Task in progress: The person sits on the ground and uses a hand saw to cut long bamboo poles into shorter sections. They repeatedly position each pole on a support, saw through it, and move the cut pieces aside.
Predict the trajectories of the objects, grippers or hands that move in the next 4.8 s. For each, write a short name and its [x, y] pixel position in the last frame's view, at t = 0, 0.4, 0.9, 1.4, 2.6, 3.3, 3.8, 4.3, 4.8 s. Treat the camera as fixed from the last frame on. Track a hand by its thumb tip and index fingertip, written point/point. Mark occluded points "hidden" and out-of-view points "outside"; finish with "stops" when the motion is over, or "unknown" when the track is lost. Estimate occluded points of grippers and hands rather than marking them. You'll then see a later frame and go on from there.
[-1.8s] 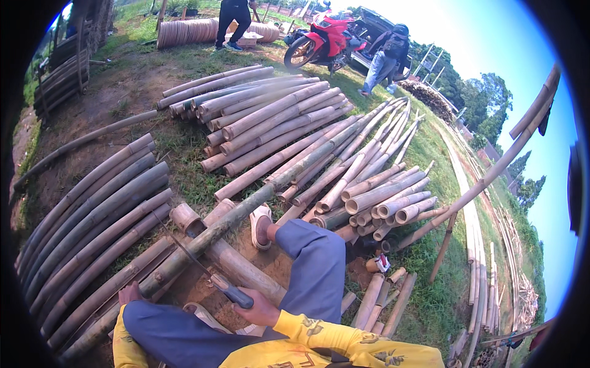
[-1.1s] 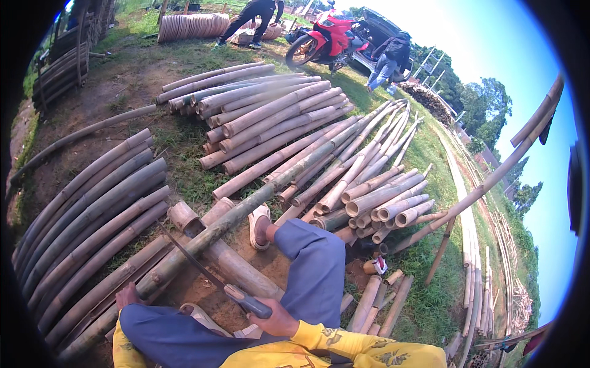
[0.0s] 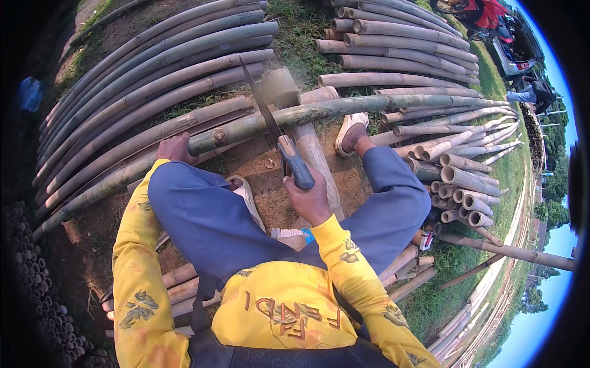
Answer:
hand saw: [281, 140] [285, 140] [289, 166] [301, 189] [271, 146] [293, 179] [300, 184] [302, 195] [284, 148]
long green bamboo pole: [318, 111] [316, 112] [309, 100] [312, 103] [342, 94] [316, 100] [301, 104] [301, 105] [317, 101]
left hand: [192, 159]/[182, 143] [194, 158]/[184, 142] [190, 148]/[183, 131] stops
right hand: [288, 183]/[292, 182] [296, 189]/[298, 184] [300, 206]/[305, 200] [308, 230]/[311, 223] [266, 179]/[277, 173] [294, 214]/[299, 207] [304, 221]/[309, 213] [307, 225]/[307, 214] [292, 194]/[295, 186]

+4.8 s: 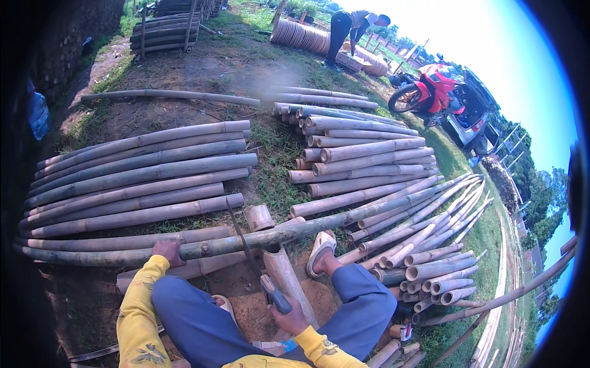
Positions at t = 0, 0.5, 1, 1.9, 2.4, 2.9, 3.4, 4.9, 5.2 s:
hand saw: [262, 276] [256, 279] [268, 301] [286, 328] [266, 298] [253, 273] [255, 281] [388, 328] outside
long green bamboo pole: [290, 232] [288, 231] [293, 227] [280, 234] [276, 235] [278, 235] [276, 236] [324, 218] [323, 214]
left hand: [180, 263]/[173, 243] [180, 266]/[174, 244] [175, 265]/[170, 243] [176, 266]/[170, 249] [177, 266]/[172, 250] [178, 265]/[173, 249] [178, 267]/[172, 250] [266, 234]/[257, 214] [280, 235]/[271, 207]
right hand: [269, 314]/[271, 307] [270, 317]/[271, 311] [275, 335]/[277, 327] [291, 351]/[291, 341] [273, 327]/[273, 320] [259, 308]/[260, 303] [261, 315]/[262, 309] [383, 360]/[387, 358] outside

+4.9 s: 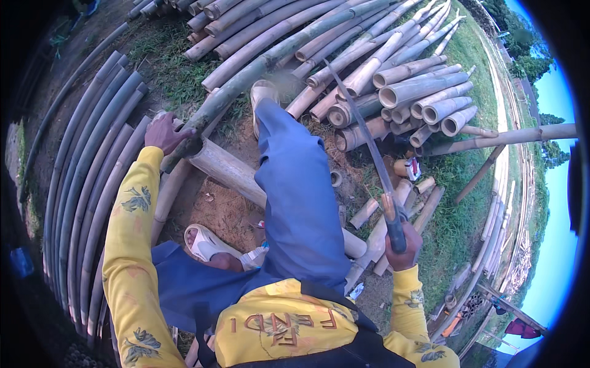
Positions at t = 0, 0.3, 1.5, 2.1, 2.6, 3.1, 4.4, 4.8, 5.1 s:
hand saw: [384, 184] [371, 249] hidden hidden hidden hidden hidden hidden hidden
long green bamboo pole: [254, 70] [245, 65] [235, 88] [221, 190] [230, 176] stops
short green bamboo section: hidden hidden hidden [132, 233] [122, 236] [82, 173] [73, 163] stops
thin tan split bamboo strip: hidden hidden hidden [135, 238] [135, 238] [135, 238] [128, 242] [135, 210] [128, 235]
left hand: [189, 133]/[170, 119] [205, 122]/[180, 101] [124, 254]/[109, 233] [141, 329]/[128, 315] [102, 283]/[114, 280] [48, 224]/[56, 216] [145, 191]/[141, 187] [134, 223]/[113, 209] [129, 271]/[116, 266]
right hand: [391, 231]/[395, 228] [377, 298]/[381, 298] [386, 163]/[392, 148] [148, 165]/[135, 154] [132, 157]/[112, 152] [131, 106]/[110, 96] [214, 145]/[187, 123] [169, 156]/[163, 154] [241, 93]/[235, 90]

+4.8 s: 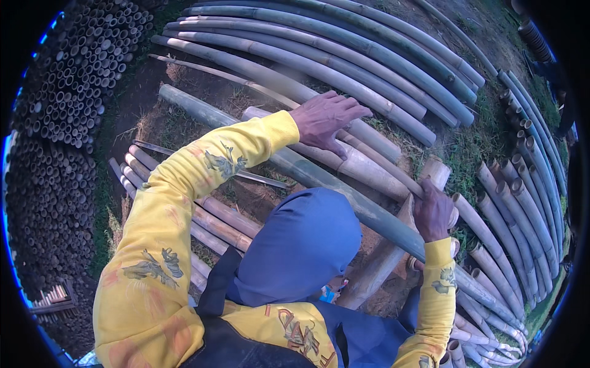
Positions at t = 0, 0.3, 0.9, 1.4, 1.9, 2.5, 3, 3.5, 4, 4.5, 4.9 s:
long green bamboo pole: [373, 216] [373, 216] [373, 216] [373, 216] [373, 216] [373, 216] [373, 216] [436, 241] [431, 238] [439, 245] [406, 226]
thin tan split bamboo strip: [355, 143] [320, 128] [330, 107] [326, 159] [344, 180] [402, 218] [405, 225] [382, 182] [361, 166] [360, 166] [339, 157]
left hand: [346, 148]/[361, 118] [271, 122]/[272, 99] [406, 188]/[391, 152] [345, 185]/[327, 161] [328, 182]/[327, 163] [363, 222]/[372, 193] [354, 218]/[365, 194] [262, 131]/[274, 115] [313, 159]/[326, 130] [307, 158]/[321, 136] [308, 163]/[318, 144]
right hand: [418, 193]/[421, 188] [462, 257]/[466, 252] [442, 227]/[457, 197] [456, 259]/[465, 244] [435, 255]/[446, 242] [416, 243]/[426, 231] [414, 251]/[426, 231] [345, 164]/[347, 149] [324, 146]/[329, 137] [450, 274]/[479, 250] [457, 272]/[468, 257]

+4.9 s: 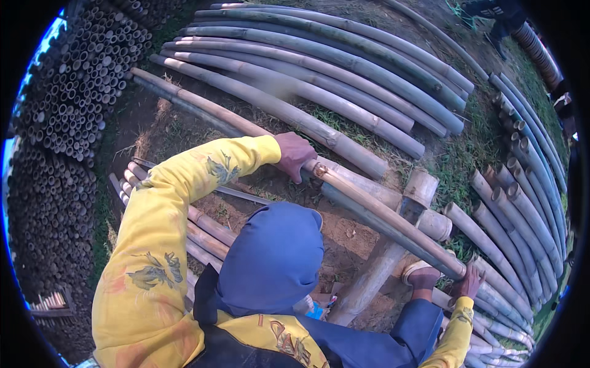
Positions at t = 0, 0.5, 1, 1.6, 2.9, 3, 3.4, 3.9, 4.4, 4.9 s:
hand saw: hidden hidden hidden hidden hidden hidden hidden [348, 353] outside outside
long green bamboo pole: [401, 241] [417, 229] [424, 240] [359, 211] [432, 242] [445, 253] [445, 256] [446, 255] [445, 259] [451, 269]
thin tan split bamboo strip: [327, 175] [306, 145] [308, 161] [266, 135] [300, 146] [309, 148] [330, 148] [332, 139] [328, 146] [335, 154]
left hand: [295, 182]/[305, 163] [249, 140]/[264, 120] [228, 136]/[242, 120] [236, 141]/[252, 122] [316, 179]/[330, 153] [315, 176]/[328, 149] [307, 159]/[321, 129] [309, 155]/[325, 123] [312, 162]/[325, 133] [325, 175]/[342, 145]
right hand: [456, 283]/[466, 267] [455, 256]/[460, 242] [423, 255]/[434, 236] [368, 206]/[373, 187] [367, 199]/[375, 182] [384, 211]/[401, 189] outside [302, 338]/[315, 340] outside outside

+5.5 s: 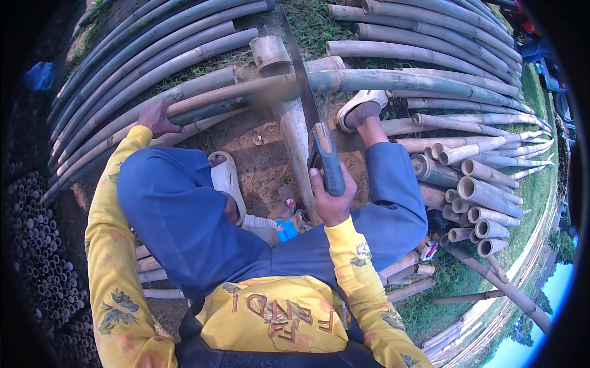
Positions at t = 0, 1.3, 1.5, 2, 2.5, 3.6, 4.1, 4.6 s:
hand saw: [315, 121] [311, 102] [312, 104] [310, 106] [332, 106] [328, 77] [331, 94] [331, 86]
long green bamboo pole: [332, 80] [324, 80] [324, 80] [323, 81] [339, 76] [341, 69] stops
thin tan split bamboo strip: [166, 112] [153, 98] [145, 101] [155, 87] stops
left hand: [179, 131]/[173, 102] [177, 105]/[172, 100] [166, 97]/[162, 90] [205, 123]/[197, 102] [218, 113]/[211, 93] [229, 107]/[221, 82] [225, 100]/[219, 81] [224, 100]/[218, 80]
right hand: [312, 170]/[320, 168] [311, 152]/[316, 150] [312, 153]/[316, 150] [311, 152]/[316, 143] [332, 155]/[337, 150] [330, 122]/[335, 124] [330, 140]/[335, 144] [330, 137]/[336, 145]

